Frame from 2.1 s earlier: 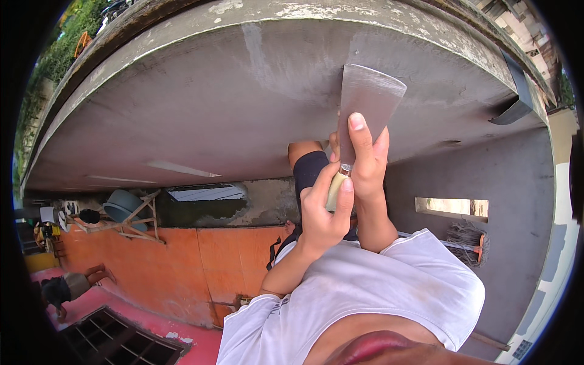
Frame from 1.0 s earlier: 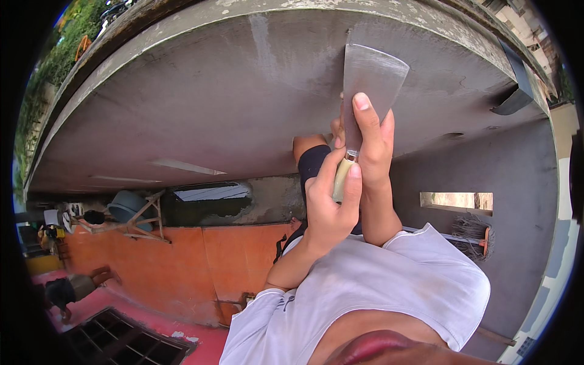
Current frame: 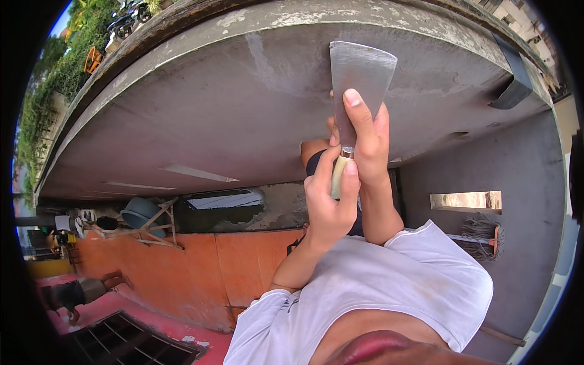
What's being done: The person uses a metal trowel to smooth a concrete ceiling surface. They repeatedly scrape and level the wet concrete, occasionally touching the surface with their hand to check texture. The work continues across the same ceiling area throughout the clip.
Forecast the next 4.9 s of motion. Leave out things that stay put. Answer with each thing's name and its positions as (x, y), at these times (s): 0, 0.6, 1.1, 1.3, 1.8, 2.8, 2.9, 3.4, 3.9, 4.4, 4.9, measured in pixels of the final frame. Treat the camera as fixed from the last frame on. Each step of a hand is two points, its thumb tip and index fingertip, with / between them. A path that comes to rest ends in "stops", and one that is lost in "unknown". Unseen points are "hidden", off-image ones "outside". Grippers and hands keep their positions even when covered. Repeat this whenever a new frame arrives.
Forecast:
metal trowel with cream handle: (355, 109) (349, 105) (358, 114) (350, 81) (340, 194) (336, 180) (338, 179) (350, 160) (355, 125) stops
left hand: (348, 164)/(348, 149) (345, 163)/(337, 140) (349, 161)/(345, 142) (347, 145)/(344, 126) (295, 227)/(289, 210) (290, 224)/(298, 225) (292, 220)/(297, 223) (312, 184)/(310, 181) (314, 184)/(322, 134) (283, 187)/(328, 132) (279, 191)/(328, 128)
right hand: (352, 89)/(337, 95) (347, 88)/(334, 91) (357, 85)/(341, 92) (350, 63)/(333, 68) (334, 180)/(333, 183) (332, 166)/(331, 170) (333, 163)/(333, 169) (346, 136)/(343, 147) (352, 109)/(342, 112) (351, 101)/(333, 90) (351, 95)/(331, 83)

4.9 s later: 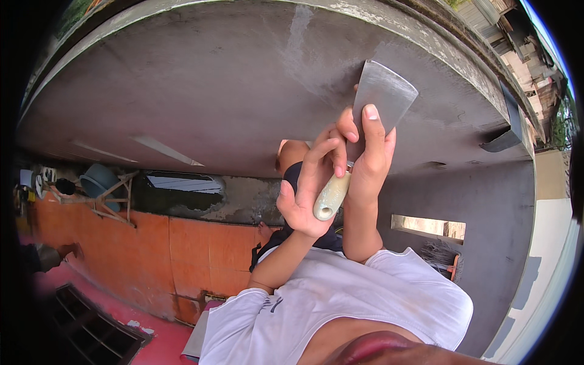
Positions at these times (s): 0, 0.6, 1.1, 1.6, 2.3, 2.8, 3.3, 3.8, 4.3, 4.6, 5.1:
metal trowel with cream handle: (369, 133) (371, 137) (381, 117) (377, 129) (368, 136) (351, 124) (328, 208) (316, 212) (321, 218) (324, 220) (331, 198)
left hand: (269, 189)/(338, 133) (274, 192)/(346, 132) (271, 187)/(346, 124) (277, 192)/(345, 131) (284, 185)/(337, 129) (263, 174)/(304, 125) (303, 231)/(302, 212) (296, 177)/(288, 148) (388, 123)/(423, 102) (326, 68)/(329, 19) (308, 212)/(304, 190)
right hand: (373, 107)/(352, 89) (380, 101)/(357, 85) (392, 88)/(358, 76) (389, 99)/(358, 84) (379, 102)/(359, 108) (362, 101)/(342, 113) (330, 194)/(324, 198) (321, 201)/(315, 204) (326, 207)/(318, 211) (328, 208)/(322, 211) (336, 187)/(325, 188)

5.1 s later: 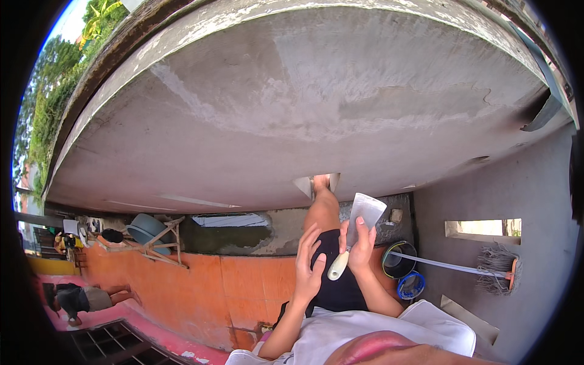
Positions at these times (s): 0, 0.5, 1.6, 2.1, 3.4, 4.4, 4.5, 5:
metal trowel with cream handle: (358, 232) (356, 164) (344, 139) (342, 141) (346, 168) (326, 193) (326, 193) (322, 179)
left hand: (330, 254)/(324, 230) (329, 255)/(320, 211) (309, 243)/(313, 226) (312, 249)/(311, 225) (334, 236)/(323, 214) (321, 241)/(330, 228) (321, 241)/(330, 227) (315, 233)/(321, 215)
right hand: (362, 218)/(350, 221) (348, 151)/(313, 136) (314, 105)/(299, 99) (319, 105)/(294, 138) (331, 150)/(313, 155) (313, 178)/(314, 185) (313, 176)/(314, 185) (309, 156)/(307, 168)

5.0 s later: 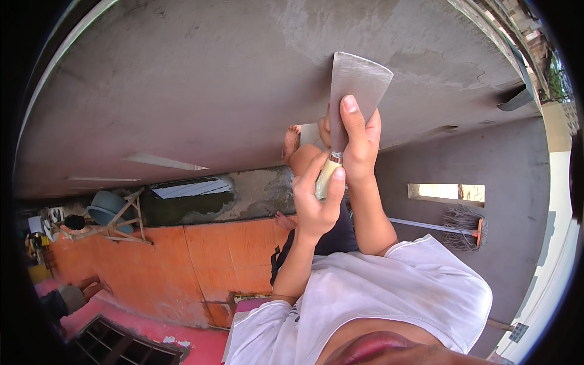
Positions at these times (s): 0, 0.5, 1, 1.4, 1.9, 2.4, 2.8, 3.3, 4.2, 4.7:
metal trowel with cream handle: (350, 117) (373, 110) (371, 118) (382, 95) (379, 111) (383, 99) (383, 107) (391, 88) (401, 77) (391, 74)
left hand: (338, 170)/(336, 155) (345, 171)/(346, 153) (347, 175)/(352, 166) (348, 157)/(352, 145) (350, 164)/(356, 156) (351, 161)/(358, 155) (360, 165)/(367, 158) (367, 152)/(376, 144) (378, 144)/(379, 133) (364, 140)/(368, 132)
right hand: (350, 91)/(340, 105) (377, 88)/(365, 99) (376, 91)/(366, 107) (386, 66)/(374, 86) (386, 75)/(375, 101) (388, 65)/(378, 86) (387, 73)/(373, 89) (395, 50)/(383, 72) (407, 39)/(384, 52) (395, 37)/(382, 62)

